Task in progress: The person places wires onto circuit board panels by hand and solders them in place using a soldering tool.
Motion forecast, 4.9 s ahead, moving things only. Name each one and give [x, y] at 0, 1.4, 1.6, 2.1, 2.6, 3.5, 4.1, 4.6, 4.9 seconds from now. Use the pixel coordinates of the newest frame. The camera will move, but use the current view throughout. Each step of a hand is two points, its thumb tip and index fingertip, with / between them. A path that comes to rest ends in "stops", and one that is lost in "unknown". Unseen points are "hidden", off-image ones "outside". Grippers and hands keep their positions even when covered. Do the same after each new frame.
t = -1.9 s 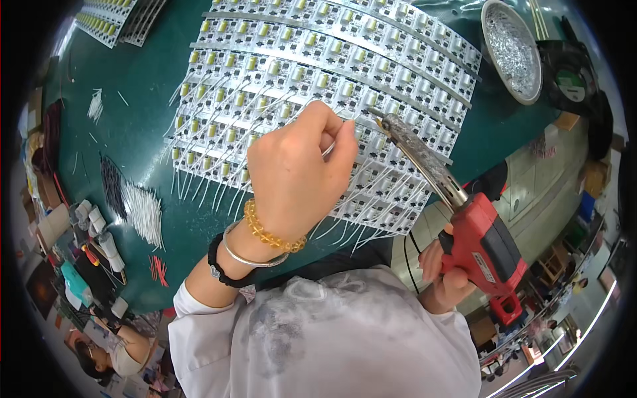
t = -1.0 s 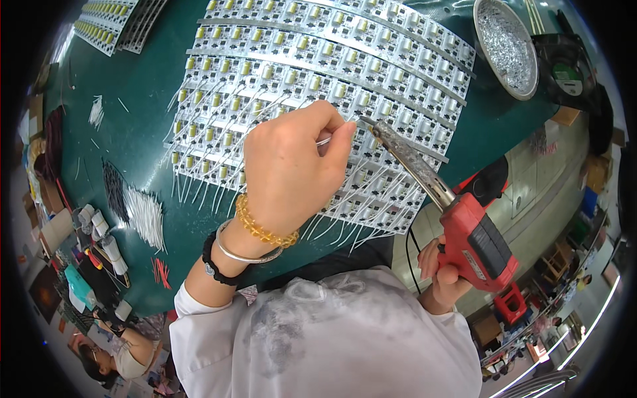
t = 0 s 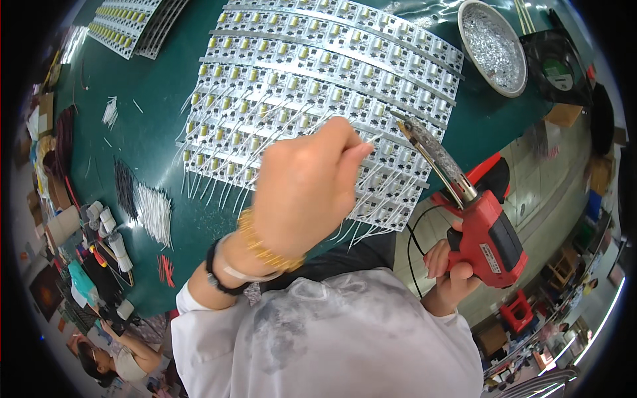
red soldering gun: [484, 227] [474, 230] [484, 232] [474, 230] [474, 236] [488, 207] [476, 199] [478, 205] [477, 209]
small bunch of white wires: [368, 142] [363, 129] [368, 136] [366, 130] [369, 129] hidden hidden hidden hidden
left hand: [358, 149]/[351, 151] [359, 139]/[348, 149] [354, 134]/[348, 139] [361, 131]/[353, 134] [364, 132]/[354, 136] [110, 119]/[108, 110] [124, 120]/[122, 123] [109, 120]/[107, 114] [141, 134]/[140, 125]
right hand: [465, 274]/[457, 216] [458, 277]/[450, 217] [467, 280]/[454, 219] [460, 279]/[445, 230] [454, 280]/[447, 234] [459, 236]/[468, 204] [449, 229]/[457, 202] [450, 234]/[452, 227] [444, 235]/[447, 228]

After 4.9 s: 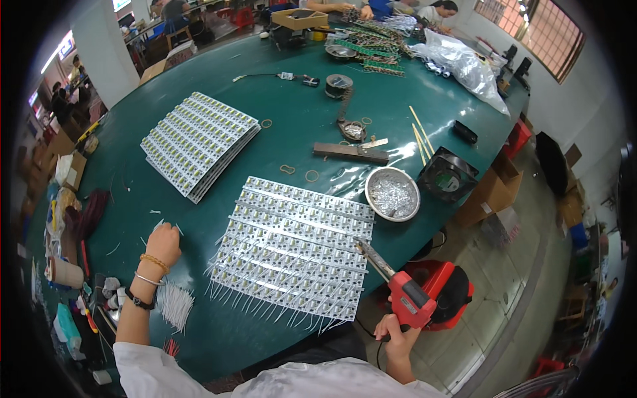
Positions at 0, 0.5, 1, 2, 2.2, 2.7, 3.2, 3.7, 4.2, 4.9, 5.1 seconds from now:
red soldering gun: [405, 292] [417, 286] [417, 298] [416, 305] [413, 303] [416, 304] [421, 303] [421, 310] [413, 307] [423, 314] [417, 299]
small bunch of white wires: [179, 229] [175, 241] [264, 265] [323, 273] [323, 274] [325, 273] [323, 262] [327, 267] [331, 264] [334, 262] hidden
left hand: [171, 247]/[172, 241] [172, 247]/[167, 247] [265, 264]/[263, 264] [329, 268]/[324, 272] [330, 269]/[323, 273] [331, 268]/[324, 273] [324, 262]/[320, 266] [331, 264]/[325, 267] [334, 265]/[327, 269] [334, 265]/[329, 269] [331, 266]/[323, 270]
right hand: [386, 315]/[388, 311] [402, 307]/[403, 289] [402, 319]/[399, 299] [411, 337]/[398, 313] [409, 331]/[395, 317] [414, 332]/[399, 313] [411, 332]/[403, 312] [411, 341]/[399, 317] [406, 336]/[398, 317] [420, 338]/[405, 320] [404, 327]/[399, 303]

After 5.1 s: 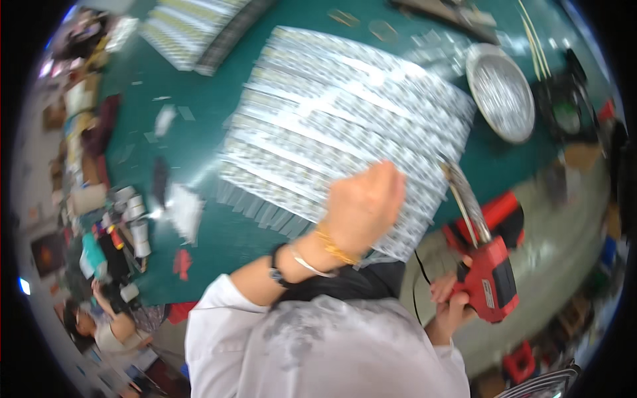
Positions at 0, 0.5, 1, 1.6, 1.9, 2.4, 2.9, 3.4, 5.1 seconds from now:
red soldering gun: [489, 267] [472, 228] [450, 252] [483, 294] [490, 306] [476, 296] stops
left hand: [399, 179]/[387, 184] [359, 173]/[350, 168] [334, 192]/[328, 195] [371, 205]/[371, 202] [378, 206]/[372, 205] [385, 205]/[377, 207] [386, 204]/[377, 209] [374, 200]/[371, 203] [383, 205]/[376, 211]
right hand: [460, 301]/[466, 257] [447, 246]/[456, 216] [420, 280]/[428, 239] [452, 330]/[465, 272] [456, 346]/[468, 283] [445, 344]/[442, 297] [436, 345]/[441, 293] [453, 336]/[456, 281] [450, 347]/[447, 293]

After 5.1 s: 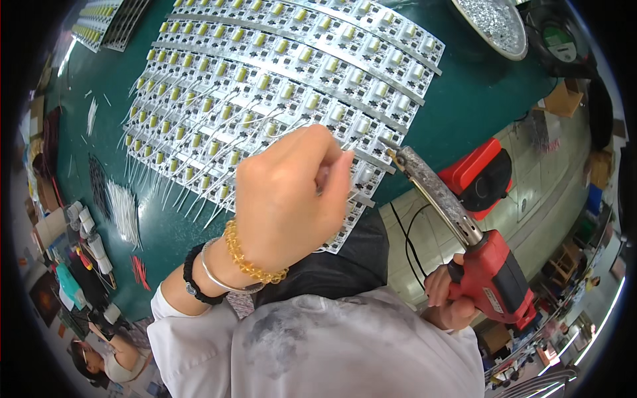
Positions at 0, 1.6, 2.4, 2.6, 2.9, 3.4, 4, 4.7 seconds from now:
red soldering gun: [489, 263] [484, 271] [481, 272] [477, 272] [481, 273] [493, 257] [558, 202] [514, 198]
small bunch of white wires: [347, 148] [364, 159] [371, 160] [371, 159] [372, 158] hidden hidden hidden
left hand: [337, 154]/[327, 163] [355, 163]/[343, 169] [361, 164]/[354, 168] [361, 164]/[354, 168] [360, 164]/[354, 168] [359, 167]/[344, 170] [97, 139]/[93, 132] [101, 113]/[101, 115]
right hand: [461, 328]/[446, 260] [450, 333]/[445, 265] [451, 330]/[443, 271] [450, 321]/[444, 280] [443, 315]/[441, 289] [459, 301]/[467, 236] [511, 230]/[512, 236] [473, 237]/[490, 229]

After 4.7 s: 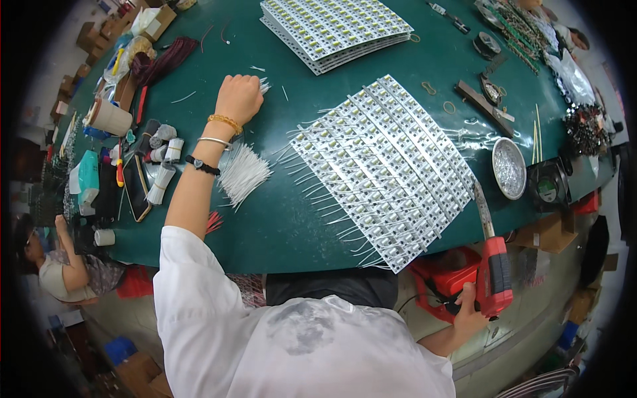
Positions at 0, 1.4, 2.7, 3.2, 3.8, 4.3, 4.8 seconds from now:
red soldering gun: [494, 265] [498, 255] [496, 225] [494, 224] [498, 226] [502, 233] [559, 194]
small bunch of white wires: [262, 87] [313, 94] [337, 88] [333, 87] [341, 89] [346, 86] [348, 81]
left hand: [254, 92]/[251, 92] [312, 94]/[309, 97] [342, 92]/[337, 98] [334, 89]/[335, 96] [341, 92]/[339, 98] [344, 88]/[339, 91] [358, 84]/[355, 91]
right hand: [468, 284]/[478, 283] [473, 268]/[480, 248] [470, 239]/[474, 221] [469, 239]/[473, 221] [471, 240]/[476, 223] [479, 241]/[485, 226] [538, 171]/[550, 179]

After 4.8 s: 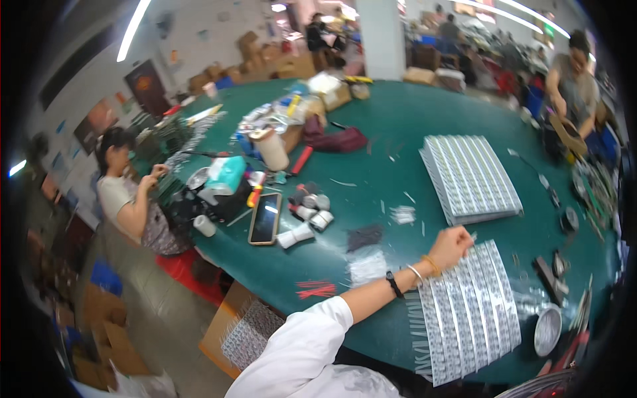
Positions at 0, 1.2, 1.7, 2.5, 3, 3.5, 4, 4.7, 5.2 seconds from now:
red soldering gun: [572, 350] [521, 287] [508, 295] [512, 301] [511, 303] [505, 302] [502, 301] [515, 305] [507, 308]
small bunch of white wires: [472, 238] [466, 249] [460, 250] [459, 250] [457, 249] [454, 251] [454, 250] [461, 235] [457, 257]
left hand: [477, 243]/[473, 247] [464, 250]/[460, 252] [462, 251]/[456, 254] [460, 251]/[456, 254] [463, 251]/[459, 253] [461, 252]/[454, 254] [463, 252]/[455, 254] [463, 241]/[456, 241] [465, 258]/[458, 259]
right hand: [564, 332]/[571, 340] [505, 302]/[510, 296] [501, 307]/[495, 309] [492, 318]/[501, 309] [490, 321]/[501, 311] [496, 314]/[492, 315] [494, 313]/[490, 317] [503, 315]/[501, 315] [496, 318]/[495, 319]

